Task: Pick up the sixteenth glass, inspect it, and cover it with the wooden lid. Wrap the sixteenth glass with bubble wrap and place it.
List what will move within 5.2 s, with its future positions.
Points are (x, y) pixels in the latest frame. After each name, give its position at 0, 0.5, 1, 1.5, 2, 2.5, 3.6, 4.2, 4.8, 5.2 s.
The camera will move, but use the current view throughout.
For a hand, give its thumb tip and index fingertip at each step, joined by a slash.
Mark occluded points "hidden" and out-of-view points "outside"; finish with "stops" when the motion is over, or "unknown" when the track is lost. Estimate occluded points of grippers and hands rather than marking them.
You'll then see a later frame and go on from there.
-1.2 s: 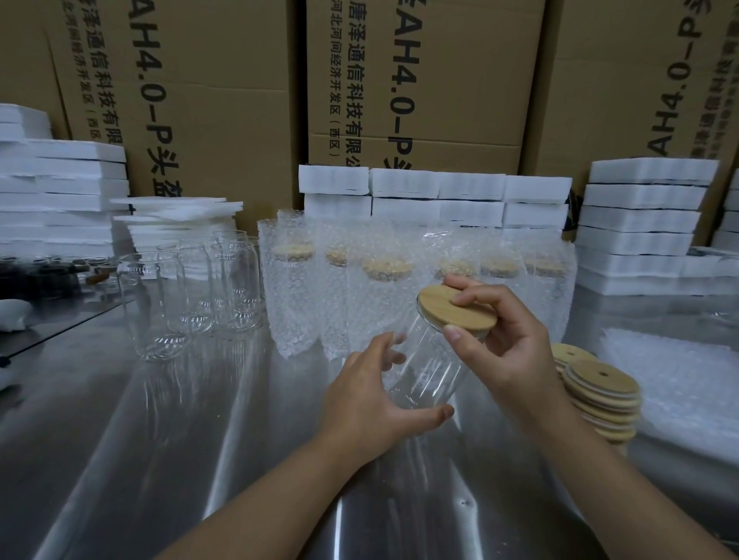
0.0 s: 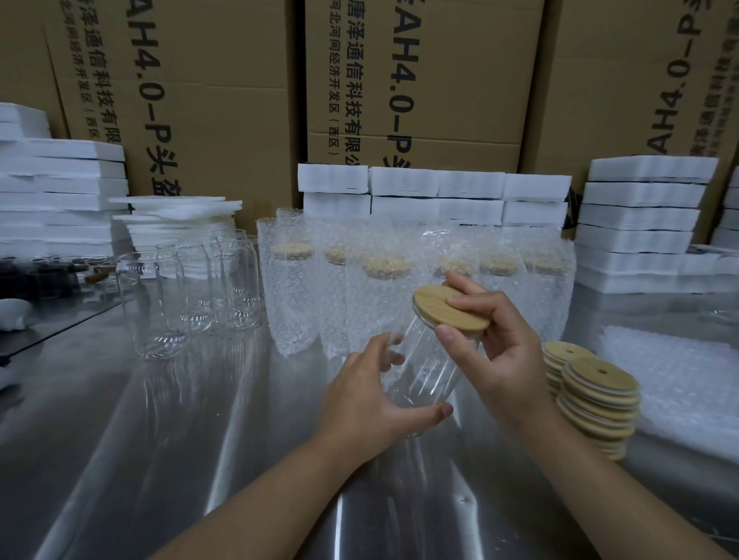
clear drinking glass: (430, 360) (424, 361) (390, 341) (396, 334) (391, 346) (403, 358) (348, 312) (345, 310) (376, 328) (375, 322)
round wooden lid: (451, 308) (444, 309) (363, 266) (353, 299) (344, 294) (363, 292) (299, 254) (295, 252) (331, 263) (330, 272)
bubble wrap bag: (676, 379) (676, 379) (676, 379) (676, 379) (676, 379) (690, 389) (479, 446) (466, 416) (477, 420) (462, 435)
left hand: (459, 416)/(418, 334) (452, 408)/(409, 333) (414, 347)/(401, 324) (356, 303)/(385, 328) (376, 321)/(393, 321) (433, 352)/(395, 324) (357, 297)/(343, 283) (349, 296)/(341, 279) (378, 316)/(373, 298) (357, 297)/(379, 302)
right hand: (441, 331)/(446, 302) (432, 333)/(438, 301) (404, 363)/(413, 289) (392, 401)/(411, 298) (510, 293)/(490, 298) (701, 378)/(705, 380) (424, 368)/(428, 400) (362, 452)/(399, 433) (415, 357)/(420, 379) (395, 392)/(398, 395)

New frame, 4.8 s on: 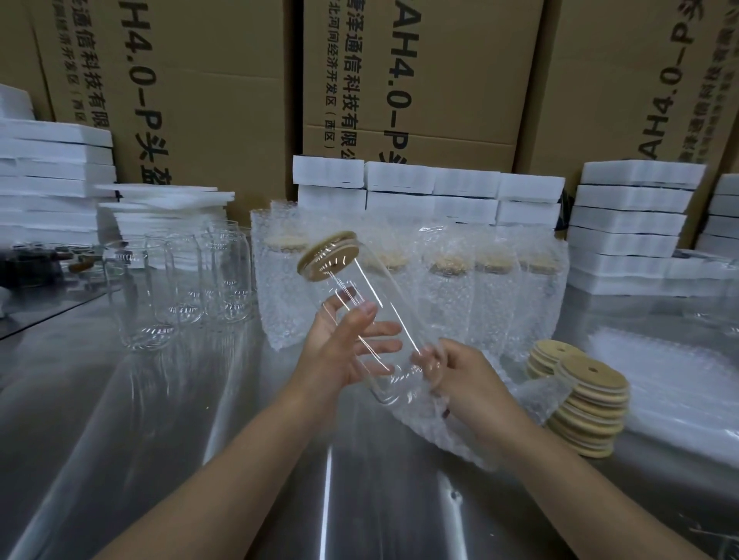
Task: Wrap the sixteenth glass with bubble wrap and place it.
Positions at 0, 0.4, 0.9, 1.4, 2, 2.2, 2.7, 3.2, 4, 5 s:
clear drinking glass: (372, 322) (371, 316) (368, 327) (395, 353) (443, 340) (451, 333) (436, 342) (434, 328) (423, 317) (283, 291)
round wooden lid: (328, 255) (326, 265) (329, 261) (383, 278) (463, 276) (479, 267) (449, 275) (458, 259) (411, 236) (283, 225)
bubble wrap bag: (473, 416) (459, 430) (462, 424) (457, 415) (455, 396) (453, 382) (439, 392) (447, 392) (430, 341) (285, 277)
left hand: (375, 310)/(368, 292) (353, 290)/(374, 297) (383, 311)/(362, 298) (429, 359)/(382, 301) (398, 346)/(376, 296) (388, 348)/(391, 361) (363, 325)/(377, 304) (460, 401)/(394, 291) (446, 378)/(404, 293) (326, 290)/(236, 233)
right hand: (409, 353)/(413, 375) (389, 387)/(393, 390) (414, 372)/(419, 352) (436, 320)/(427, 331) (418, 337)/(454, 309) (430, 327)/(467, 302) (414, 341)/(446, 301) (423, 316)/(447, 286) (408, 361)/(447, 290) (428, 344)/(439, 284)

